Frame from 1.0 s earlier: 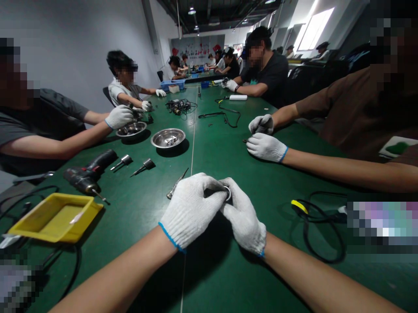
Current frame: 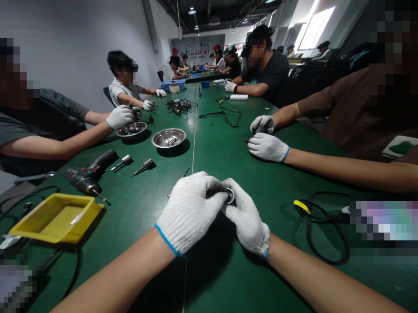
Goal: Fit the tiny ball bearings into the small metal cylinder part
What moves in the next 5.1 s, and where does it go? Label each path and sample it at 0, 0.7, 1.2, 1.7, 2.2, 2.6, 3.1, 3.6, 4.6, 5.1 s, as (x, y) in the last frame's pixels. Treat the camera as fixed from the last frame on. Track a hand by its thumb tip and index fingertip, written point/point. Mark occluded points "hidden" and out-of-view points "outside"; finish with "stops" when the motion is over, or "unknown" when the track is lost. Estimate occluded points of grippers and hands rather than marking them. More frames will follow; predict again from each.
small metal cylinder part: (229, 195) (231, 199) (230, 199) (231, 200) (232, 198) (230, 199) (230, 200) (230, 199) (238, 189) (237, 189)
left hand: (222, 192)/(227, 194) (223, 196)/(226, 200) (226, 196)/(229, 202) (225, 197)/(230, 201) (224, 197)/(229, 200) (229, 201)/(221, 199) (227, 200)/(221, 200) (225, 201)/(223, 199) (217, 180)/(219, 182) (215, 183)/(219, 185)
right hand: (217, 206)/(216, 198) (223, 212)/(218, 200) (227, 215)/(222, 203) (226, 214)/(222, 203) (227, 215)/(220, 202) (227, 217)/(221, 203) (228, 217)/(219, 202) (227, 217)/(217, 201) (218, 185)/(219, 186) (218, 185)/(222, 189)

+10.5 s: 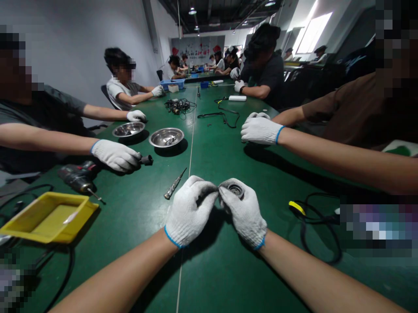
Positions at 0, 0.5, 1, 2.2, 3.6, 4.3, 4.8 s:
small metal cylinder part: (236, 191) (236, 191) (237, 191) (235, 192) (226, 196) stops
left hand: (214, 191)/(217, 192) (214, 192)/(218, 192) (215, 192)/(219, 192) (213, 192)/(217, 191) (222, 197)/(228, 201) (222, 199)/(226, 202) (221, 199)/(224, 202)
right hand: (217, 187)/(220, 194) (216, 188)/(221, 195) (218, 187)/(222, 193) (216, 188)/(220, 194) (219, 209)/(214, 200) (218, 209)/(215, 204) (216, 209)/(215, 206)

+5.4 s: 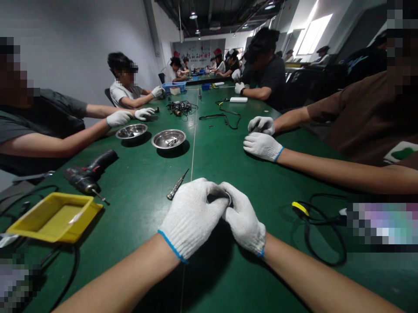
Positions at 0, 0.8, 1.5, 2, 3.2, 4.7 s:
small metal cylinder part: (227, 198) (227, 198) (227, 199) (227, 199) (228, 195) (236, 190)
left hand: (222, 197)/(226, 201) (220, 197)/(224, 200) (225, 200)/(218, 200) (224, 200)/(219, 200) (217, 187)/(221, 189) (212, 188)/(217, 187)
right hand: (216, 207)/(215, 205) (219, 209)/(218, 205) (220, 214)/(215, 204) (218, 212)/(215, 204) (219, 201)/(215, 194) (217, 186)/(220, 190)

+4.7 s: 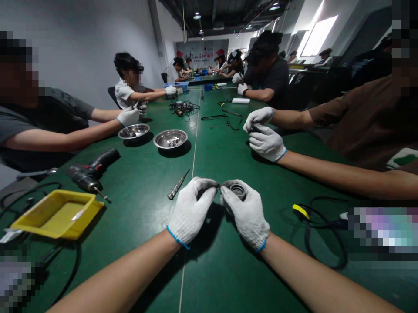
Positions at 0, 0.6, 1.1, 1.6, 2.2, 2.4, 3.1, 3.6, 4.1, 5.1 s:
small metal cylinder part: (237, 191) (237, 191) (237, 192) (237, 195) (230, 200) (229, 202) (230, 201) (229, 201) (229, 200) (228, 198)
left hand: (212, 188)/(218, 188) (216, 191)/(218, 191) (215, 191)/(219, 191) (212, 188)/(216, 189) (222, 199)/(228, 201) (222, 198)/(226, 203) (222, 198)/(223, 203) (223, 198)/(222, 202) (222, 199)/(222, 203) (223, 208)/(222, 204)
right hand: (218, 187)/(220, 190) (218, 187)/(221, 192) (217, 187)/(221, 192) (218, 194)/(222, 195) (213, 205)/(214, 202) (213, 205)/(213, 203) (212, 206)/(212, 203) (214, 206)/(213, 202) stops

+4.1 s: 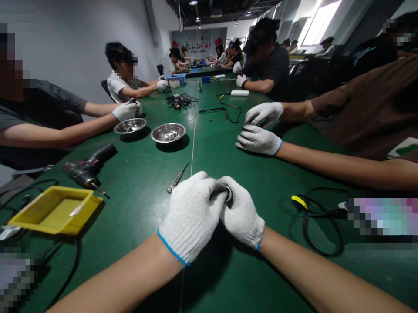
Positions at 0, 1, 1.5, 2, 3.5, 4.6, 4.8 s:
small metal cylinder part: (228, 193) (227, 190) (226, 184) (226, 186) (226, 195) stops
left hand: (221, 192)/(222, 196) (222, 200)/(221, 197) (227, 195)/(231, 195) (220, 190)/(228, 195) (209, 181)/(211, 182) (213, 176)/(215, 178) (221, 192)/(225, 194)
right hand: (213, 198)/(213, 197) (215, 200)/(214, 196) (213, 194)/(214, 183) (213, 191)/(216, 183) (211, 180)/(217, 186) (210, 194)/(217, 193) (209, 198)/(214, 196)

